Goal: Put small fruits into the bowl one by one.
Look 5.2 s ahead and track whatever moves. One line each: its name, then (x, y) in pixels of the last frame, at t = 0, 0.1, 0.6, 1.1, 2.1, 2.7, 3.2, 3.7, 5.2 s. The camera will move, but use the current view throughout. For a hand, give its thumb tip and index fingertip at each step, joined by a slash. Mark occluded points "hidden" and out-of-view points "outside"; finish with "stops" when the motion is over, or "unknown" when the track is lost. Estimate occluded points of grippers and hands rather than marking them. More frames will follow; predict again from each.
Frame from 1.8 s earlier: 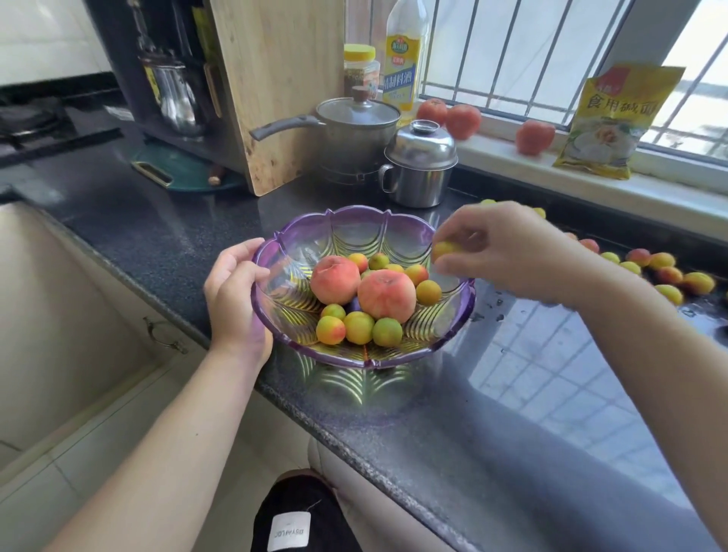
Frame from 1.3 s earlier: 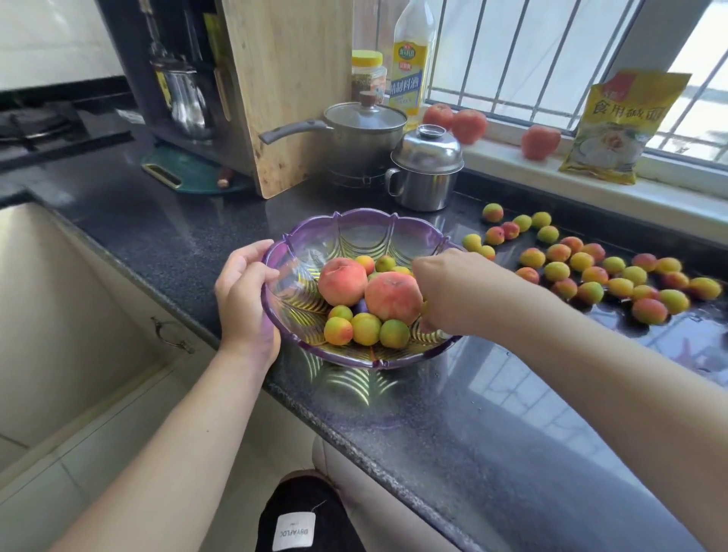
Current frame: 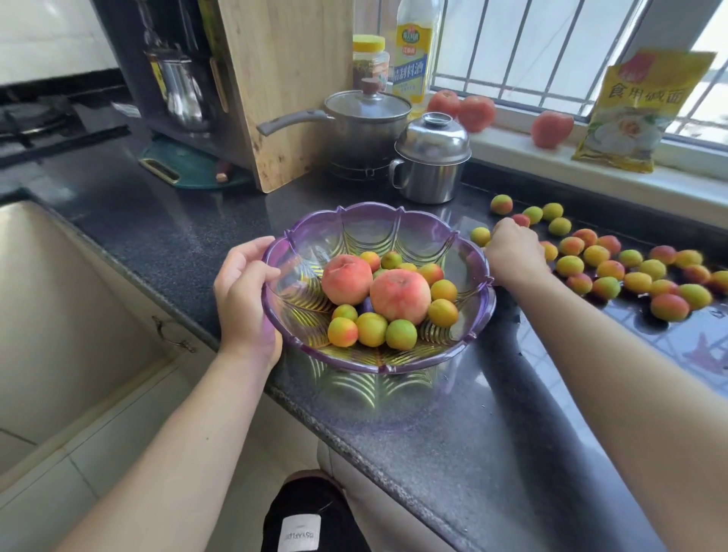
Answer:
small red-blushed yellow plum: hidden hidden (462, 247) (427, 329) (437, 330) stops
small orange plum: (541, 274) (541, 274) (541, 274) (541, 274) (541, 274) (532, 257) (410, 278) (372, 346) (473, 351)
left hand: (272, 277)/(276, 247) (272, 275)/(275, 248) (273, 274)/(275, 246) (272, 277)/(276, 247) (273, 275)/(277, 247) (273, 273)/(275, 246) (273, 275)/(276, 248) (273, 274)/(275, 247) (273, 255)/(289, 230)
right hand: (480, 250)/(496, 244) (483, 247)/(497, 244) (453, 250)/(437, 241) (421, 333)/(431, 318) (560, 276)/(551, 263) (526, 260)/(529, 245) (405, 275)/(387, 251) (366, 351)/(361, 335) (469, 252)/(468, 240)

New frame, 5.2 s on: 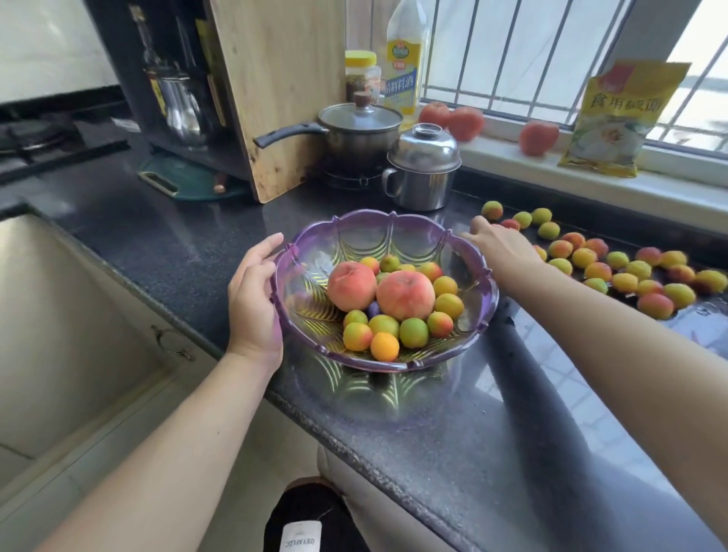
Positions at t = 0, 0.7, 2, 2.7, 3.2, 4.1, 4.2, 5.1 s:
purple translucent bowl: (384, 291) (406, 313) (406, 315) (411, 332) (411, 321) (419, 318) (419, 317) (415, 323)
small yellow plum: hidden (420, 330) (414, 374) stops
green plum with red blush: (493, 211) (493, 211) (493, 211) (488, 195) (484, 184) (337, 322) (337, 325) (343, 327)
left hand: (270, 263)/(285, 238) (277, 266)/(297, 269) (285, 269)/(304, 270) (286, 275)/(297, 287) (296, 270)/(312, 261) (307, 286)/(327, 254) (305, 287)/(323, 254) (305, 280)/(327, 258)
right hand: (462, 257)/(460, 245) (411, 340)/(409, 315) (469, 235)/(486, 244) (496, 219)/(484, 215) (469, 191)/(460, 183) (328, 329)/(328, 306) (333, 329)/(331, 307) (515, 244)/(498, 224)

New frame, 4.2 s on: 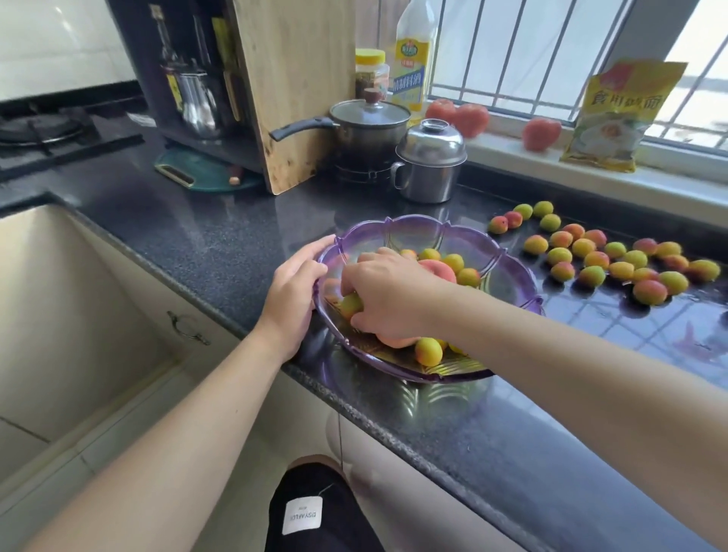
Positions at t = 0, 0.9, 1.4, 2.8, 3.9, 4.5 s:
small red and yellow plum: (498, 225) (498, 225) hidden (363, 330) (369, 326) (369, 326)
right hand: (347, 307)/(345, 288) (518, 233)/(502, 215) (496, 234)/(489, 221) (359, 346)/(346, 313) (517, 228)/(508, 218) (515, 224)/(509, 217)

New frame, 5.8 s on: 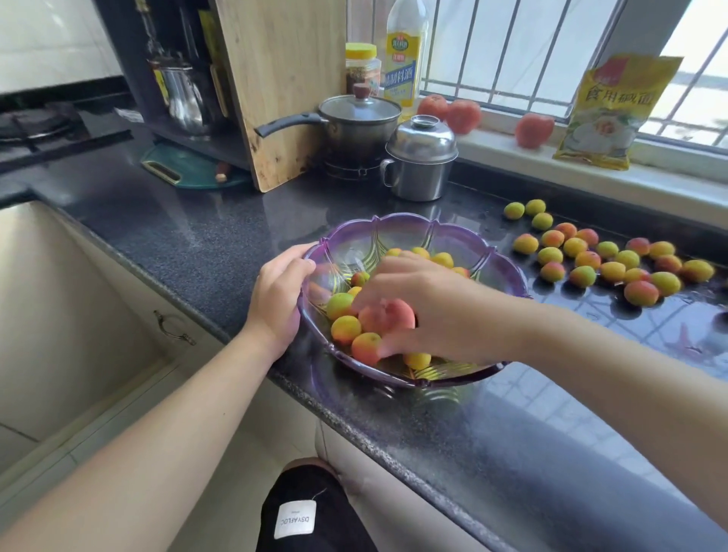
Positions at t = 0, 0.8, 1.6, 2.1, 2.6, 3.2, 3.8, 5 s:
purple translucent bowl: (415, 299) (414, 303) (416, 299) (416, 295) (421, 296) (420, 297) (417, 301) (433, 300)
small yellow-green plum: (514, 211) (514, 211) (490, 174) (436, 332) (406, 348) (413, 357) stops
small yellow-green plum: (535, 207) (535, 207) (535, 207) (535, 207) (535, 207) hidden hidden (508, 282)
left hand: (307, 264)/(332, 250) (314, 259)/(327, 274) (314, 257)/(331, 268) (318, 262)/(342, 272) (320, 261)/(334, 276) (316, 261)/(341, 273) (314, 259)/(338, 266) (336, 275)/(352, 282)
right hand: (376, 345)/(354, 312) (522, 212)/(510, 196) (487, 170)/(490, 161) (436, 339)/(424, 321) (404, 353)/(416, 346) (500, 220)/(499, 233) (533, 204)/(523, 201) (518, 289)/(511, 265)

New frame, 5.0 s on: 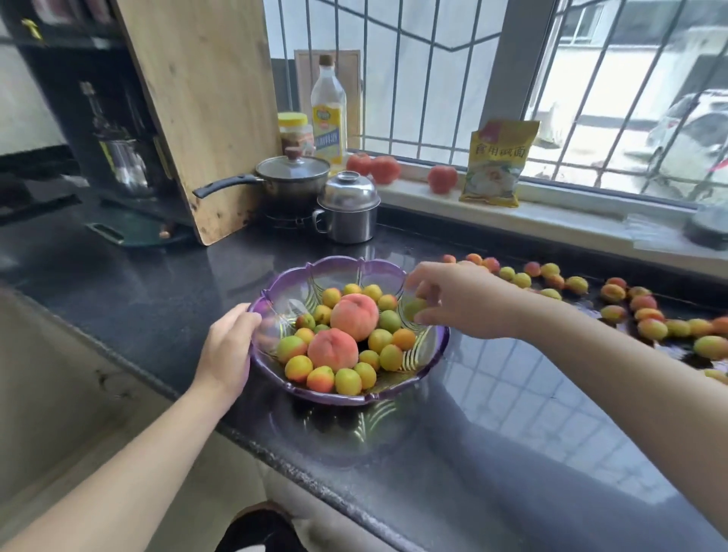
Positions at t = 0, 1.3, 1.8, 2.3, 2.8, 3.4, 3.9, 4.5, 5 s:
small red and green plum: (460, 296) (460, 296) (464, 284) (395, 326) (392, 348) (388, 373) (426, 365) stops
small green plum with red patch: (484, 297) (484, 297) (484, 297) (484, 297) (484, 297) (484, 297) (484, 297) (492, 288) (420, 293)
right hand: (414, 313)/(408, 294) (472, 295)/(472, 291) (463, 286)/(474, 279) (390, 325)/(363, 315) (376, 363)/(393, 356) (368, 345)/(388, 345) (504, 294)/(504, 281) (483, 289)/(485, 277) (394, 304)/(394, 295)

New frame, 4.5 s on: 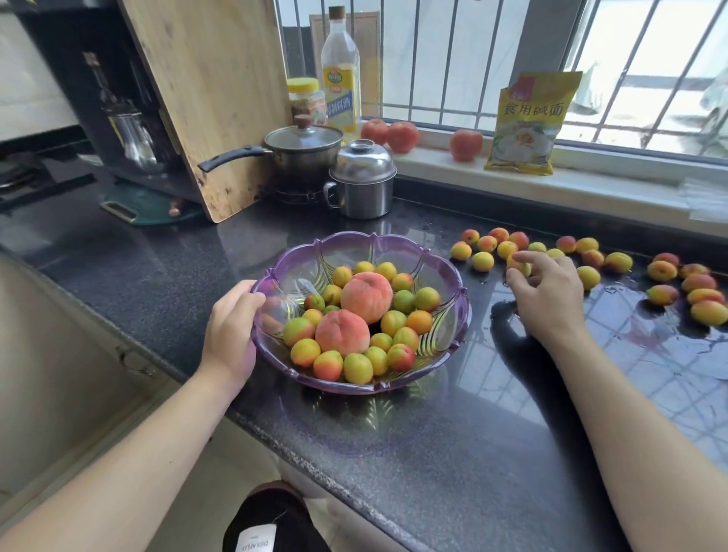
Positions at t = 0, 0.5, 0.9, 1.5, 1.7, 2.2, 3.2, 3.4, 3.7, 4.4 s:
purple translucent bowl: (359, 312) (361, 311) (385, 331) stops
small green plum with red patch: (520, 265) (434, 271) (410, 282) (303, 296) (304, 304) (310, 305) (310, 305) (310, 305) (310, 305) hidden
small yellow-orange plum: (461, 250) (461, 250) (461, 250) (461, 250) (461, 250) (457, 243) (451, 227) (435, 196) (362, 257) (299, 319)
left hand: (259, 294)/(282, 301) (261, 294)/(282, 301) (276, 297)/(291, 308) (277, 292)/(294, 308) (273, 292)/(297, 303) (274, 291)/(295, 308) (275, 289)/(293, 304) (274, 290)/(294, 304) (274, 290)/(294, 303) (276, 293)/(286, 316)
right hand: (509, 267)/(511, 254) (405, 284)/(406, 273) (388, 292)/(386, 275) (297, 297)/(310, 284) (295, 302)/(309, 293) (382, 229)/(383, 235) (449, 233)/(442, 219) (432, 196)/(424, 177) (355, 274)/(349, 248) (299, 322)/(287, 308)

